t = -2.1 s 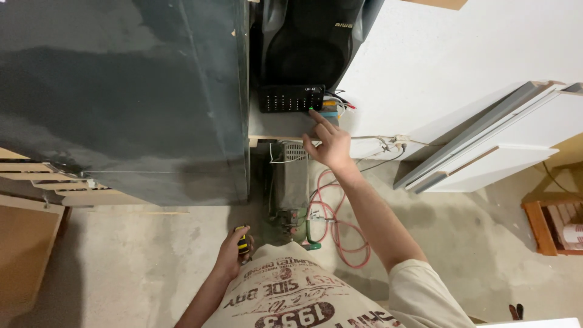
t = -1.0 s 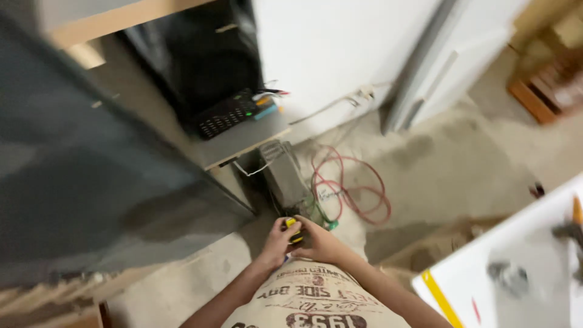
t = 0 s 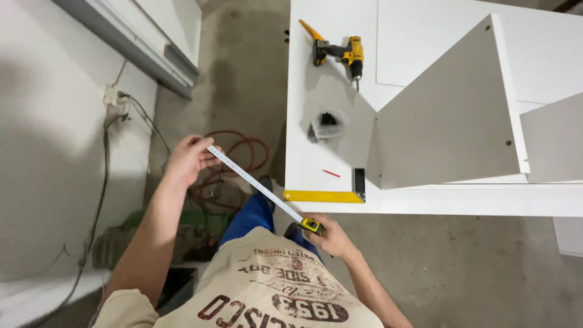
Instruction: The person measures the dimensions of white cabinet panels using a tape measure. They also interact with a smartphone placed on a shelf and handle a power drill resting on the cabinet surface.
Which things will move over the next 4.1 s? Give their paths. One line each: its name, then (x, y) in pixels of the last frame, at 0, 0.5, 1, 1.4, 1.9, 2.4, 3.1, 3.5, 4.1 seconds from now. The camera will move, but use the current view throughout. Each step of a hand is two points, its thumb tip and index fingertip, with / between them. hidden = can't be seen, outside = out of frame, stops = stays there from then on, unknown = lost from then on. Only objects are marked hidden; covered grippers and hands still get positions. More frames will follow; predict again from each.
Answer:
yellow and black tape measure: (312, 225) (260, 131) (241, 60) outside outside outside outside outside (437, 9)
large flat white cabinet panel: (442, 41) (442, 41) (442, 41) (442, 41) (442, 41) (442, 41) (471, 68) (471, 45) (478, 25)
left hand: (212, 139)/(205, 141) (250, 104)/(252, 113) outside outside outside outside (486, 38)/(477, 38) (476, 20)/(468, 27) (497, 14)/(490, 25)
right hand: (306, 234)/(304, 217) (252, 131)/(257, 123) (235, 64)/(239, 58) outside outside outside outside outside outside

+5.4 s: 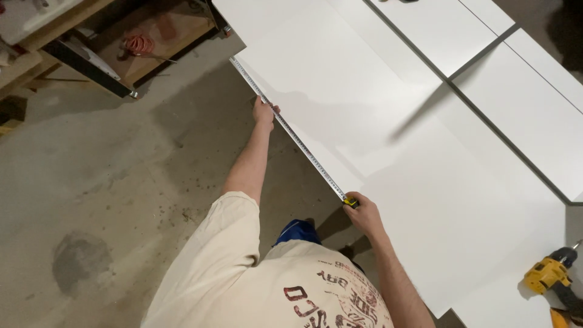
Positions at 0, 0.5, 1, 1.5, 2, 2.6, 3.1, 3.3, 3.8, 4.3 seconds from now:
yellow and black tape measure: (352, 202) (346, 201) (436, 294) outside (457, 327) (461, 327) stops
left hand: (265, 102)/(258, 96) (267, 108)/(258, 102) (333, 213)/(330, 211) (406, 277)/(397, 273) (411, 279)/(405, 277) (416, 281)/(409, 280) (416, 282)/(409, 280) (422, 292)/(415, 289) (431, 303)/(424, 300) (432, 297)/(422, 295)
right hand: (344, 207)/(346, 195) (341, 206)/(343, 194) (428, 300)/(429, 279) outside/(457, 317) outside/(453, 317) stops

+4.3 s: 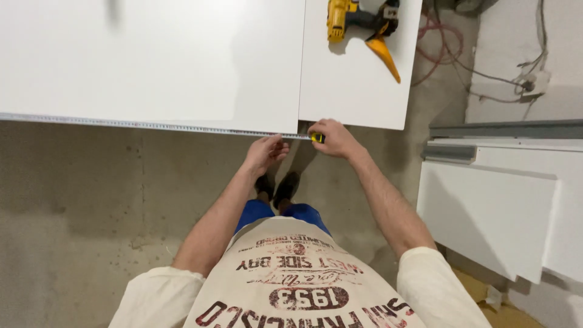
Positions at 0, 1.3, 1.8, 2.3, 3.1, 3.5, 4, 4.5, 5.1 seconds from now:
yellow and black tape measure: (318, 138) (351, 145) (295, 119) (316, 79) (316, 68) (316, 68) hidden hidden hidden
right hand: (311, 145)/(307, 132) (340, 151)/(338, 128) (284, 124)/(296, 107) (312, 81)/(325, 70) (532, 179)/(510, 165) (539, 99)/(525, 103) outside outside outside

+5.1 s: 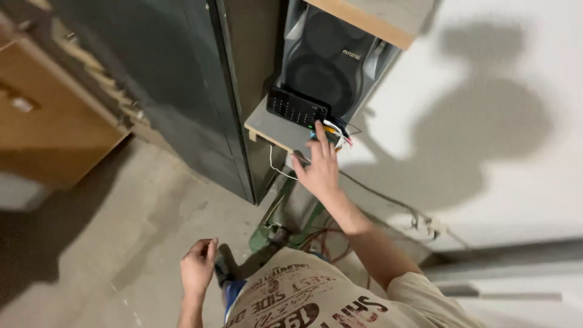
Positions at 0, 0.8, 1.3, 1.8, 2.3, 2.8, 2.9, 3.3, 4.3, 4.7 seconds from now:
left hand: (215, 242)/(215, 245) (200, 217)/(200, 220) (199, 202)/(200, 205) (203, 192)/(203, 195) (206, 193)/(207, 198) (210, 195)/(210, 198) (209, 194)/(210, 198) (211, 195)/(212, 198) (208, 193)/(209, 197) (208, 194)/(207, 198)
right hand: (292, 156)/(305, 147) (276, 152)/(291, 154) (273, 133)/(288, 138) (276, 135)/(286, 140) (284, 131)/(292, 137) (284, 130)/(293, 136) (285, 132)/(295, 138) (283, 130)/(292, 137) (252, 125)/(267, 127) (251, 142)/(266, 143)

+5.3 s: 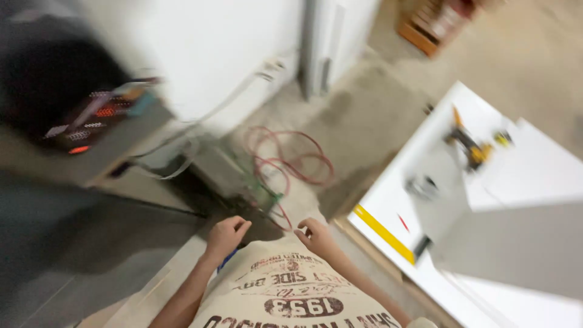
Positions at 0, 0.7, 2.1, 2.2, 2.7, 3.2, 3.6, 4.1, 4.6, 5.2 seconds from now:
large flat white cabinet panel: (542, 178) (542, 178) (542, 178) (542, 178) (542, 178) (542, 178) outside outside outside outside
left hand: (250, 226)/(247, 228) (356, 223)/(348, 224) (401, 52)/(396, 57) (419, 45)/(412, 45) (468, 25)/(460, 24) (542, 35)/(534, 37) outside outside outside outside
right hand: (296, 232)/(299, 228) (381, 248)/(388, 237) (391, 133)/(389, 137) (407, 106)/(403, 109) (470, 91)/(467, 91) (503, 83)/(498, 81) (513, 115)/(501, 122) (504, 121)/(496, 124) (513, 127)/(505, 126) (504, 146)/(493, 140)

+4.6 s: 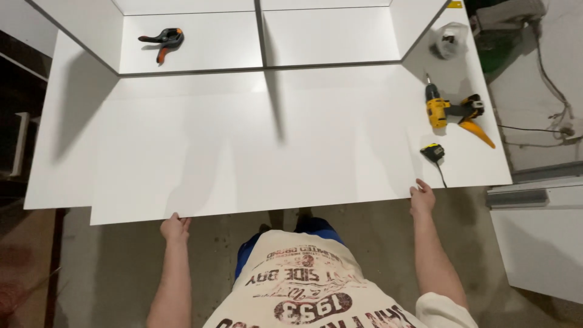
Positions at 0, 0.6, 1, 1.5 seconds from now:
large flat white cabinet panel: (260, 149) (244, 136) (239, 134) (249, 143)
left hand: (175, 212)/(173, 216) (157, 200)/(160, 204) (155, 200)/(157, 204) (155, 204)/(154, 207)
right hand: (412, 188)/(420, 180) (390, 177)/(401, 177) stops

